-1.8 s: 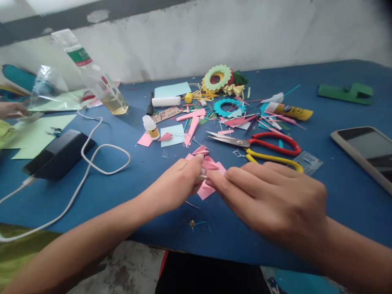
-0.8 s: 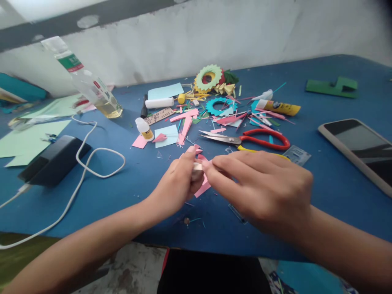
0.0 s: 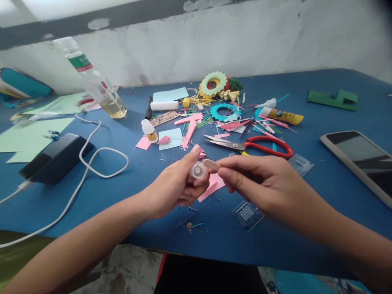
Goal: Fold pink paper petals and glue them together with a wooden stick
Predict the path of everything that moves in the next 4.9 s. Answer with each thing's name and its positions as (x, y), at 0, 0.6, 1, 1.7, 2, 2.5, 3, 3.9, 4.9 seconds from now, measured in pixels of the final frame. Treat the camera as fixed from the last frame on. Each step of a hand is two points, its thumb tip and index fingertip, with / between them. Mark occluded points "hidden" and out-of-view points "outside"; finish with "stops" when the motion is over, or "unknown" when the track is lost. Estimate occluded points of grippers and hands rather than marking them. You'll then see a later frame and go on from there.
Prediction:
flat wooden stick: (213, 166) (210, 171) (205, 176) (206, 180) (209, 174) (211, 184) (212, 195) (211, 177) (213, 185)
small white glue cap: (198, 171) (203, 174) (201, 175) (203, 175) (201, 174) (205, 182) (203, 188) (201, 175) (206, 181)
left hand: (206, 147)/(193, 184) (205, 150)/(197, 189) (205, 146)/(199, 184) (202, 148)/(198, 189) (195, 147)/(196, 189) (211, 164)/(197, 189) (210, 184)/(192, 191) (202, 150)/(199, 187) (210, 159)/(199, 191)
right hand: (217, 172)/(208, 181) (224, 177)/(212, 174) (225, 182)/(209, 176) (223, 184)/(210, 181) (222, 181)/(213, 184) (233, 175)/(215, 173) (236, 184)/(223, 190) (222, 181)/(213, 190) (219, 186)/(221, 207)

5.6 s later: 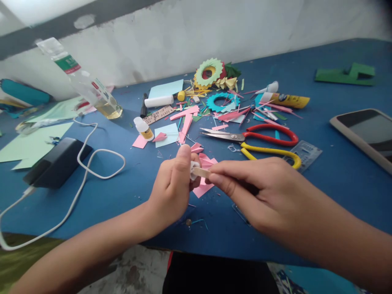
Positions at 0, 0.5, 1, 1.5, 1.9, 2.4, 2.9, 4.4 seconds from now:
flat wooden stick: (202, 172) (196, 174) (198, 165) (193, 164) (193, 167) (196, 164) (203, 169) (203, 173)
small white glue cap: (194, 170) (189, 170) (183, 168) (189, 167) (187, 165) (187, 165) (195, 168) (193, 169)
left hand: (185, 143)/(196, 183) (183, 139)/(193, 184) (184, 140)/(181, 184) (192, 141)/(183, 179) (188, 141)/(181, 176) (189, 137)/(176, 179) (193, 145)/(188, 184) (188, 146)/(187, 185)
right hand: (212, 178)/(209, 191) (199, 177)/(199, 199) (205, 172)/(198, 179) (215, 168)/(194, 158) (214, 170)/(195, 158) (213, 170)/(196, 157) (214, 175)/(203, 180) (207, 176)/(215, 202)

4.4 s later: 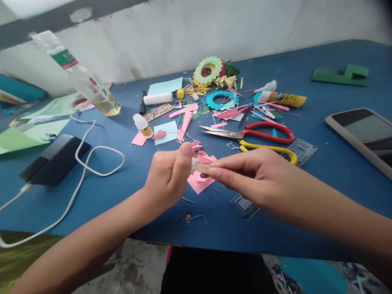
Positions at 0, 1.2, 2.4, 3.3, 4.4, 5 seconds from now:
flat wooden stick: (203, 169) (197, 165) (220, 137) (217, 141) (214, 160) (214, 161)
small white glue cap: (194, 165) (189, 164) (173, 146) hidden (172, 144) (172, 144)
folded pink paper petal: (205, 158) (205, 158) (205, 158) (205, 158) (205, 167) (206, 168)
left hand: (188, 142)/(187, 181) (192, 134)/(188, 176) (194, 150)/(190, 140) (198, 155)/(201, 155) (202, 161)/(210, 161) (203, 161)/(212, 161)
right hand: (207, 171)/(214, 197) (203, 171)/(197, 189) (228, 145)/(212, 133) (222, 146)/(213, 149) (226, 161)/(217, 159) (228, 163)/(218, 162)

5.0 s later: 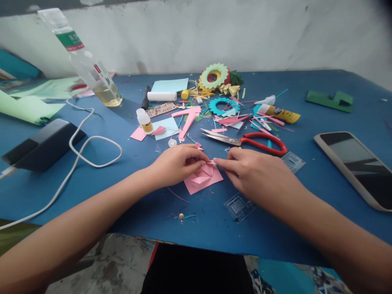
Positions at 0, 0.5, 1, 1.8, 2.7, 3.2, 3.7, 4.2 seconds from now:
flat wooden stick: (212, 163) (212, 164) (211, 164) (211, 165) (211, 166) (208, 163) (210, 161) (229, 134)
folded pink paper petal: (206, 169) (207, 169) (207, 169) (206, 168) (204, 168) (202, 167) (204, 167) (206, 151)
left hand: (202, 162)/(210, 163) (201, 163)/(209, 163) (202, 163)/(209, 163) (198, 164)/(209, 163) (193, 165)/(208, 162) (196, 164)/(207, 162) (199, 167)/(210, 165) (202, 153)/(207, 147)
right hand: (225, 167)/(215, 164) (225, 168)/(215, 167) (226, 170)/(215, 166) (224, 183)/(211, 167) (224, 183)/(212, 168) (223, 178)/(210, 165) (225, 178)/(211, 163) (215, 142)/(210, 150)

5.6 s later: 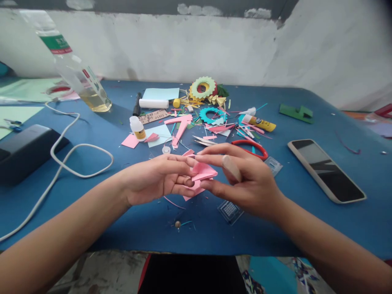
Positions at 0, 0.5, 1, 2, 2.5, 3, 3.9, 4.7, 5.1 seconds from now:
flat wooden stick: (232, 168) (243, 161) (252, 161) (240, 160) (222, 153) (215, 164) (213, 169) (214, 174) (215, 169)
small white glue cap: (167, 150) (167, 150) hidden hidden (167, 150) (192, 159) (202, 166) (204, 172) (203, 165)
folded pink paper petal: (203, 171) (209, 169) (210, 166) stops
left hand: (199, 173)/(200, 172) (199, 170)/(204, 164) (200, 165)/(204, 162) (189, 153)/(189, 158) (171, 155)/(166, 153) (193, 165)/(198, 156) (201, 167)/(209, 166) (210, 170)/(211, 182) (207, 163)/(213, 176)
right hand: (201, 183)/(195, 168) (210, 176)/(199, 164) (213, 170)/(206, 162) (212, 168)/(204, 157) (208, 165)/(206, 151) (220, 172)/(215, 179) (224, 180)/(216, 186) (225, 184)/(224, 195) (226, 179)/(227, 193)

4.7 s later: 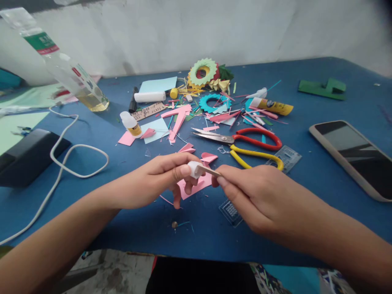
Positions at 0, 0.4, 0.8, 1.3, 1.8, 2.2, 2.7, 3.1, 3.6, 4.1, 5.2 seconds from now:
flat wooden stick: (210, 171) (210, 165) (211, 164) (209, 165) (213, 160) (222, 148) (222, 135) (214, 135) (210, 157) (210, 157) (218, 151)
small white glue cap: (196, 170) (195, 162) (196, 160) (196, 162) (184, 146) (177, 145) (176, 146) (174, 146) (173, 146) (173, 146) hidden
left hand: (200, 167)/(204, 181) (198, 159)/(206, 174) (199, 160)/(208, 172) (198, 161)/(205, 175) (188, 148)/(192, 147) (178, 150)/(179, 145) (195, 160)/(197, 153) (202, 155)/(199, 156) (200, 161)/(206, 163) (204, 161)/(208, 166) (213, 147)/(214, 150)
right hand: (222, 183)/(222, 195) (222, 177)/(224, 194) (221, 177)/(223, 190) (223, 177)/(219, 179) (218, 170)/(219, 194) (223, 154)/(223, 180) (228, 136)/(220, 152) (228, 141)/(220, 146) (220, 159)/(215, 157) (222, 160)/(216, 156) (233, 156)/(215, 149)

